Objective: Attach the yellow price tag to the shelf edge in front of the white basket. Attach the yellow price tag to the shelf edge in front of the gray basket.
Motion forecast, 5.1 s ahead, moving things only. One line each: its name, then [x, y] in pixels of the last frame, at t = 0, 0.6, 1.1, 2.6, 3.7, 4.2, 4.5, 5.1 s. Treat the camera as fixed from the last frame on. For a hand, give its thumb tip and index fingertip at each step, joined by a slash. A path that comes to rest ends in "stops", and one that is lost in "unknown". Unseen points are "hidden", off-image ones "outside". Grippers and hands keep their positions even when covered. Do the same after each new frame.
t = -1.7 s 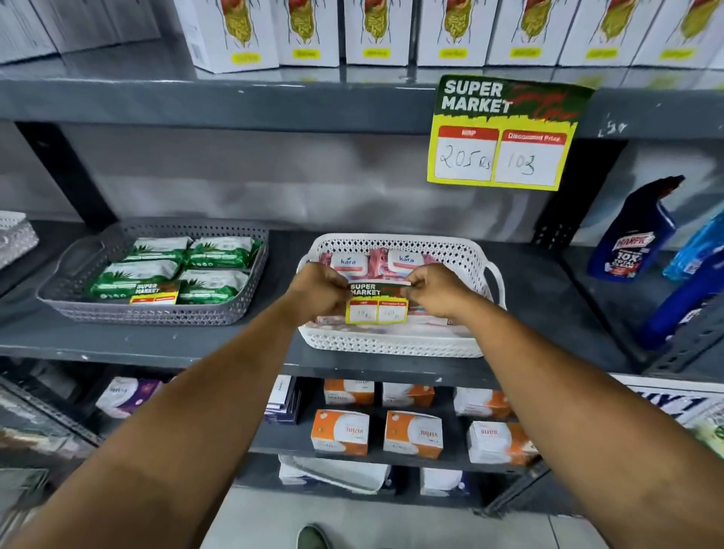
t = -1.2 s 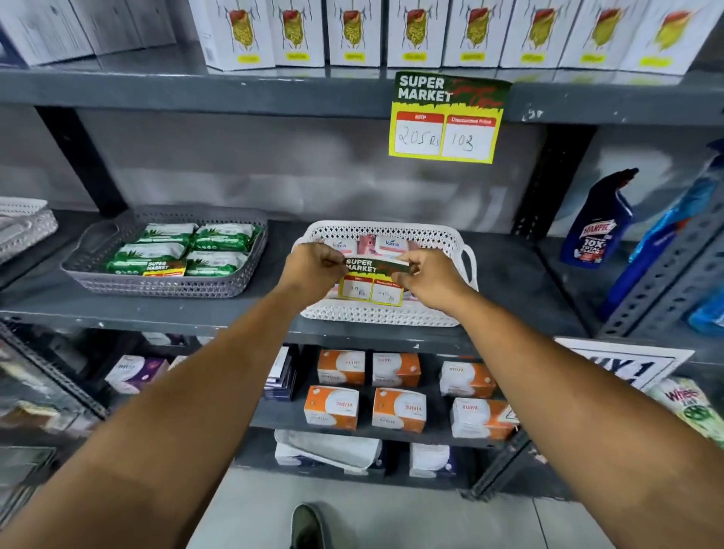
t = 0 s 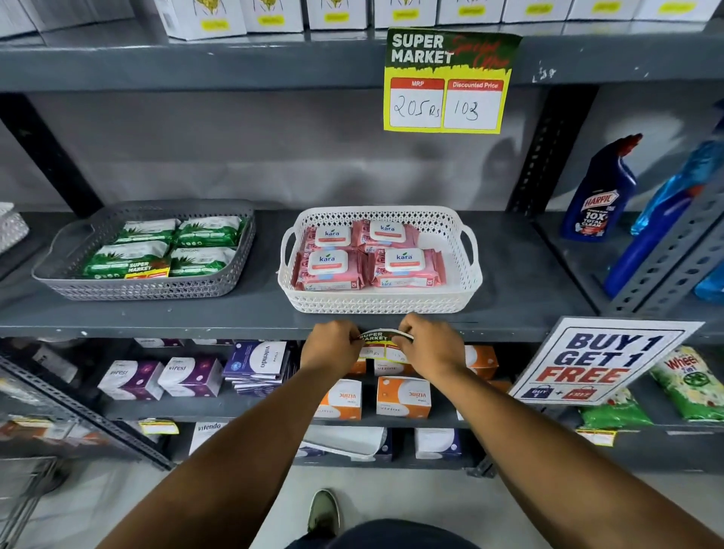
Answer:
yellow supermarket price tag: [147, 268] [147, 268] [147, 268] [147, 268] [147, 268] [145, 271] [138, 255] [110, 290]
left hand: [361, 338]/[361, 338] [357, 337]/[347, 334] [377, 333]/[355, 320] [304, 299]/[292, 276] [105, 245]/[105, 248] [123, 280]/[112, 281] [109, 255]/[113, 251] [80, 293]/[64, 295]
right hand: [394, 333]/[402, 329] [394, 331]/[401, 320] [398, 335]/[400, 336] [424, 292]/[422, 270] [193, 241]/[211, 228] [162, 271]/[178, 262] [164, 250]/[171, 238] [130, 286]/[141, 281]

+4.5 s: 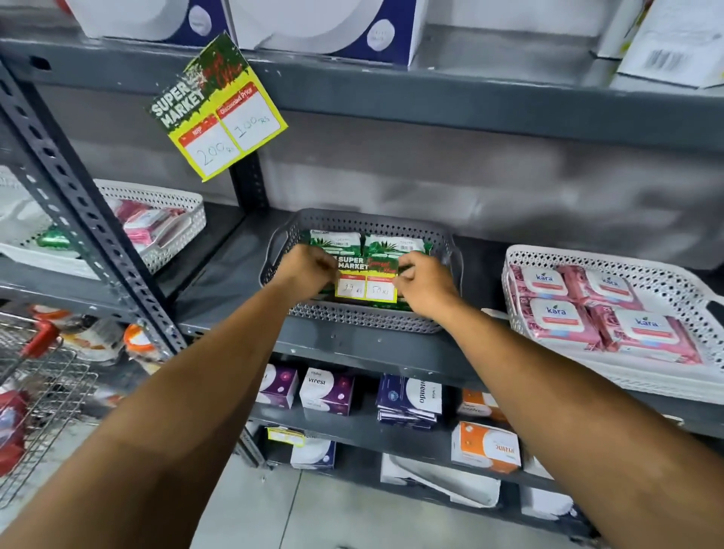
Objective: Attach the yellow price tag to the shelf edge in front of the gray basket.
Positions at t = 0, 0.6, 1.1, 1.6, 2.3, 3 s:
yellow supermarket price tag: [365, 280] [381, 328] [334, 383] [325, 366] [336, 368] [336, 373]
left hand: [336, 276]/[338, 271] [345, 325]/[345, 329] [318, 382]/[311, 386] [307, 362]/[302, 368] [332, 354]/[329, 340] [324, 348]/[331, 339]
right hand: [396, 279]/[397, 265] [396, 325]/[408, 321] [353, 374]/[350, 368] [341, 361]/[351, 357] [342, 362]/[349, 340] [359, 371]/[356, 346]

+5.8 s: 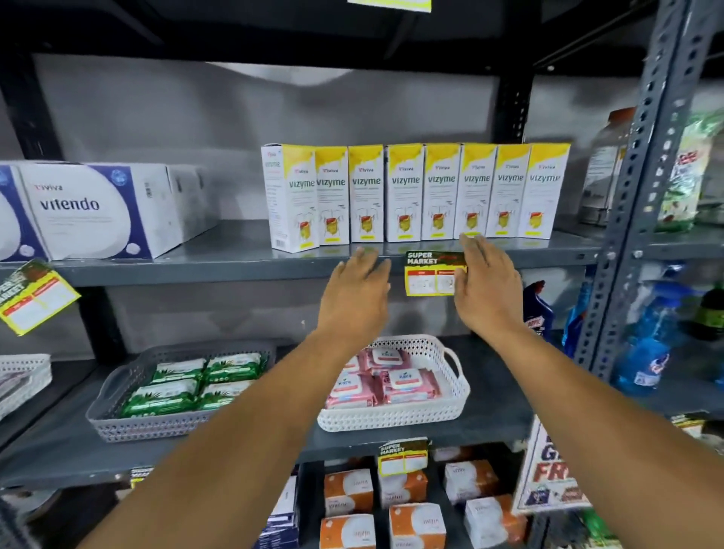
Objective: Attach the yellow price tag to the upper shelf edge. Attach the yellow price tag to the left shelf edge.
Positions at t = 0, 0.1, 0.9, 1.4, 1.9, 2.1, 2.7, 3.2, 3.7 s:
yellow price tag marked 200/100: [34, 297] [34, 297] [34, 297] [34, 297] [20, 300] [16, 295] stops
left hand: [384, 284]/[385, 258] [390, 285]/[402, 250] [383, 290]/[384, 249] outside outside outside outside [6, 277]/outside outside
right hand: [460, 269]/[467, 236] [457, 262]/[458, 235] [439, 254]/[440, 238] [108, 279]/[100, 250] [13, 274]/[21, 262] [13, 276]/[28, 273] outside/[15, 264] outside/[23, 258] [50, 278]/[60, 250]

